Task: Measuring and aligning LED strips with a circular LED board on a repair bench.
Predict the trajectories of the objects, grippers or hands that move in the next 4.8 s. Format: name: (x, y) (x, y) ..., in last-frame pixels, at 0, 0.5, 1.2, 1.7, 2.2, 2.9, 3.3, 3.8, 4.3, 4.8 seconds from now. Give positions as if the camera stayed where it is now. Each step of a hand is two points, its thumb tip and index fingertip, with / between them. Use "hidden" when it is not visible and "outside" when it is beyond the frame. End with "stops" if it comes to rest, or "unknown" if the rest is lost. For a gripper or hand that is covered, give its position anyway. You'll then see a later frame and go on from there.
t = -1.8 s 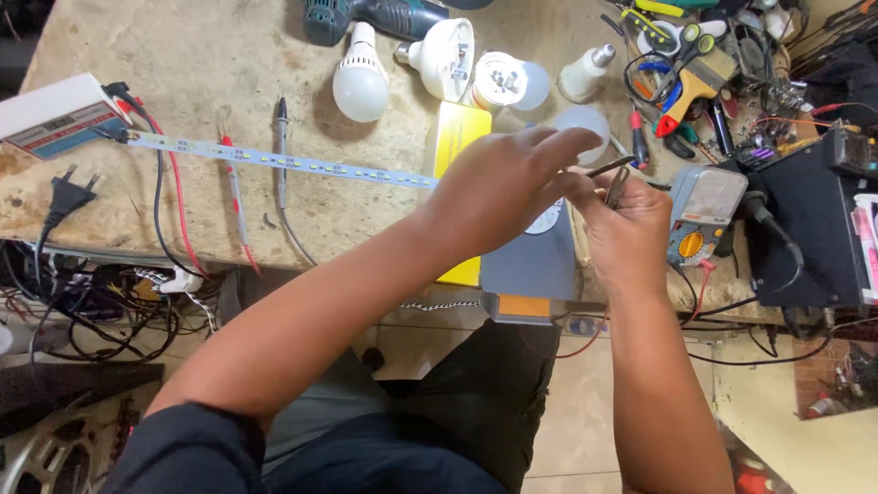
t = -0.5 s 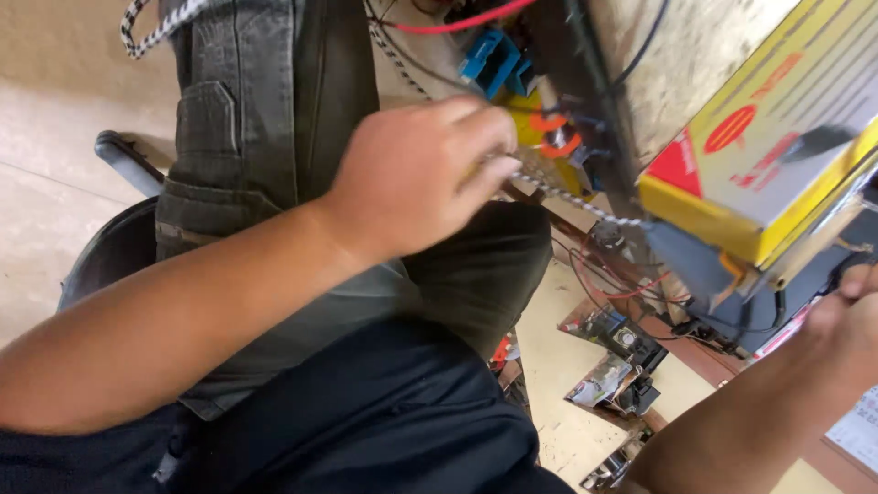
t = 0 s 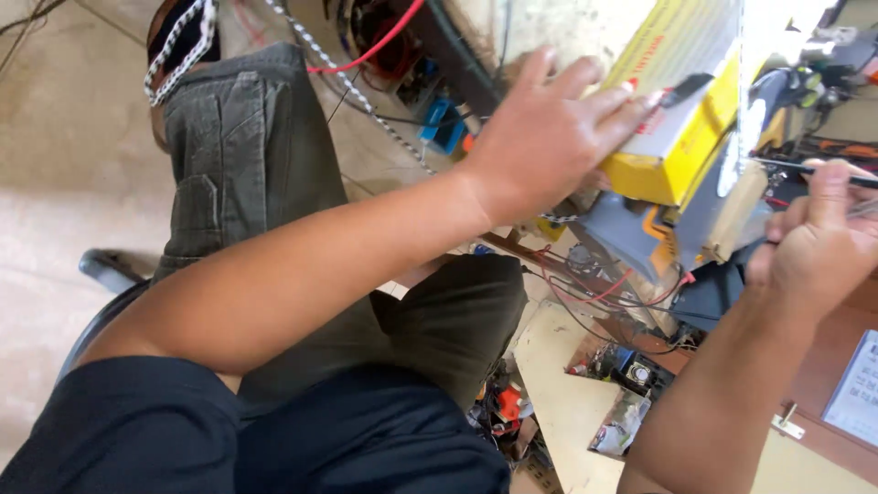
black straight tweezers: (812, 170) (804, 179) (852, 176) (835, 169) (817, 160) outside outside outside outside outside
silver curved tweezers: (861, 209) (850, 216) hidden hidden hidden outside (875, 182) outside outside outside
left hand: (607, 179)/(655, 90) (618, 162)/(676, 70) (354, 165)/(349, 155) unknown
right hand: (837, 166)/(827, 180) (828, 177)/(818, 192) outside unknown

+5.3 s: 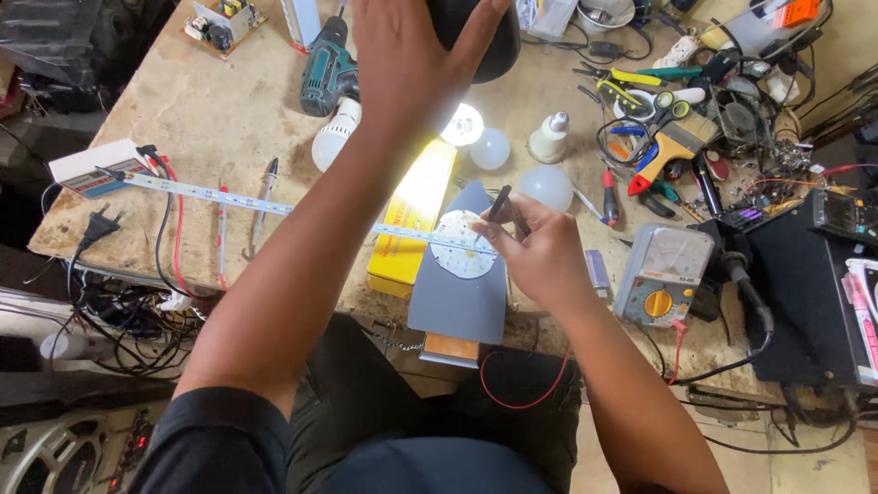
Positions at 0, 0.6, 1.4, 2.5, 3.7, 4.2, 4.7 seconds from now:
black straight tweezers: (495, 209) (493, 201) (482, 208) (482, 210) (481, 208) (462, 208) (468, 207)
silver curved tweezers: (519, 220) (517, 215) (558, 220) (558, 250) (491, 251) (483, 249) (483, 248)
small brown cardboard box: (523, 278) (523, 278) (523, 278) (534, 270) (532, 261) stops
right hand: (476, 225)/(486, 228) (486, 227)/(489, 225) (519, 227)/(523, 214) (532, 264)/(558, 230) (513, 264)/(488, 247) (509, 262)/(485, 247) (503, 256)/(489, 245)

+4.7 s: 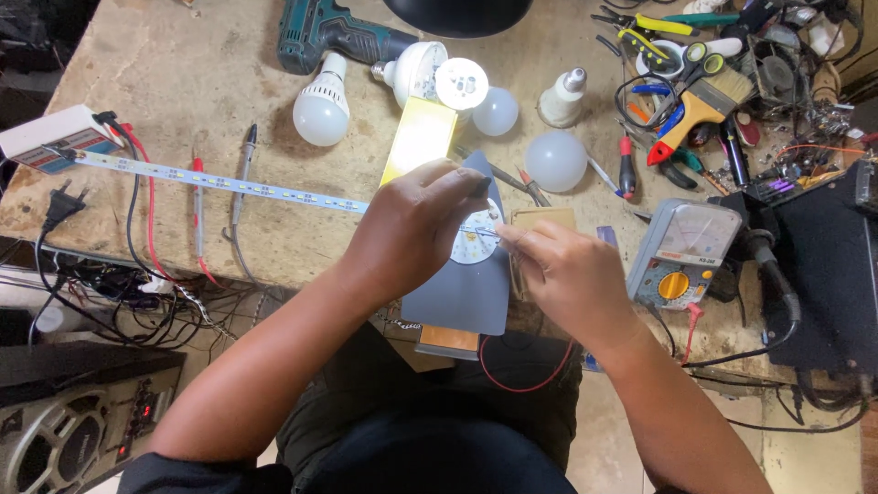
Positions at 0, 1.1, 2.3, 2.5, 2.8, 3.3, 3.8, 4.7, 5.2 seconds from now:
silver curved tweezers: (491, 235) (605, 270) (608, 286) (628, 296) (613, 282) (603, 287) stops
right hand: (514, 243)/(498, 231) (549, 309)/(591, 285) (547, 308)/(587, 257) (584, 289)/(601, 280) (606, 280)/(593, 286) (593, 280)/(581, 280) (596, 286)/(580, 281) (594, 285)/(576, 295) (604, 292)/(584, 281)

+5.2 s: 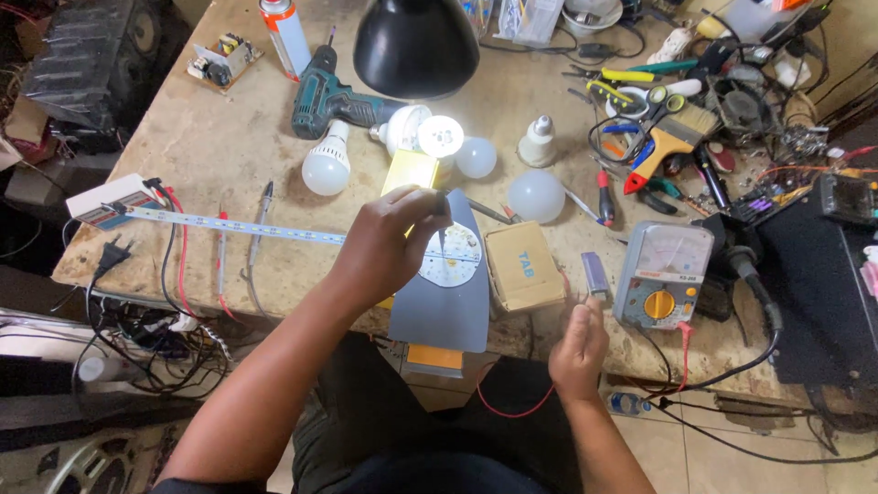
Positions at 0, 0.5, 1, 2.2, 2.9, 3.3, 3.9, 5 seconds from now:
silver curved tweezers: (580, 307) (575, 297) (570, 291) (577, 304) (586, 305) (543, 263) (467, 258) (473, 261)
right hand: (586, 311)/(569, 303) (584, 310)/(565, 301) (583, 301)/(563, 279) (590, 307)/(564, 306) (587, 307)/(585, 295) (538, 275)/(539, 251) (477, 263)/(475, 254) (490, 269)/(484, 259)

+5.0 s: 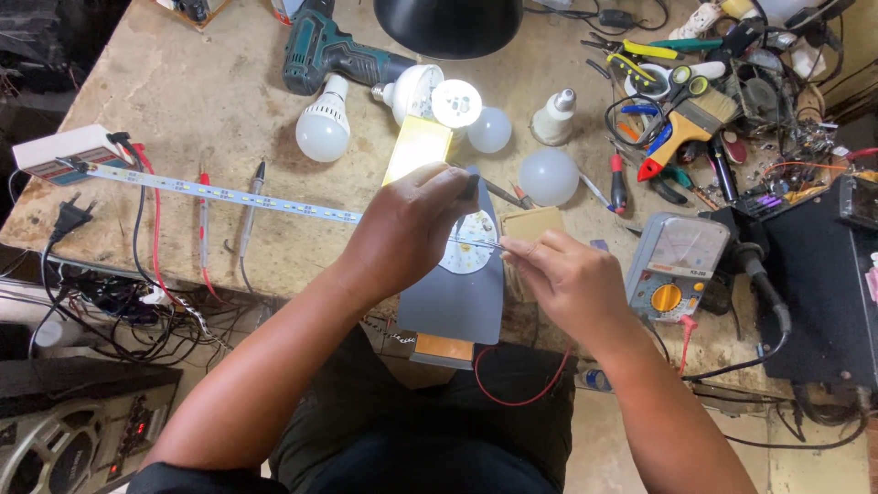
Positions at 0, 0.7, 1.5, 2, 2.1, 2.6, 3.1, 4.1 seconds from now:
black straight tweezers: (466, 200) (465, 196) (498, 172) (484, 180) (480, 183) (469, 201) stops
silver curved tweezers: (491, 246) (486, 246) (510, 234) (499, 239) (490, 241) (489, 242) (510, 241) (594, 286)
left hand: (465, 194)/(478, 192) (462, 197)/(474, 195) (487, 194)/(491, 183) (466, 204)/(477, 196) stops
right hand: (510, 256)/(503, 244) (508, 256)/(493, 241) (525, 242)/(514, 224) (518, 250)/(503, 232) (511, 253)/(501, 236) (513, 250)/(500, 245) (526, 251)/(518, 236) (600, 307)/(615, 283)

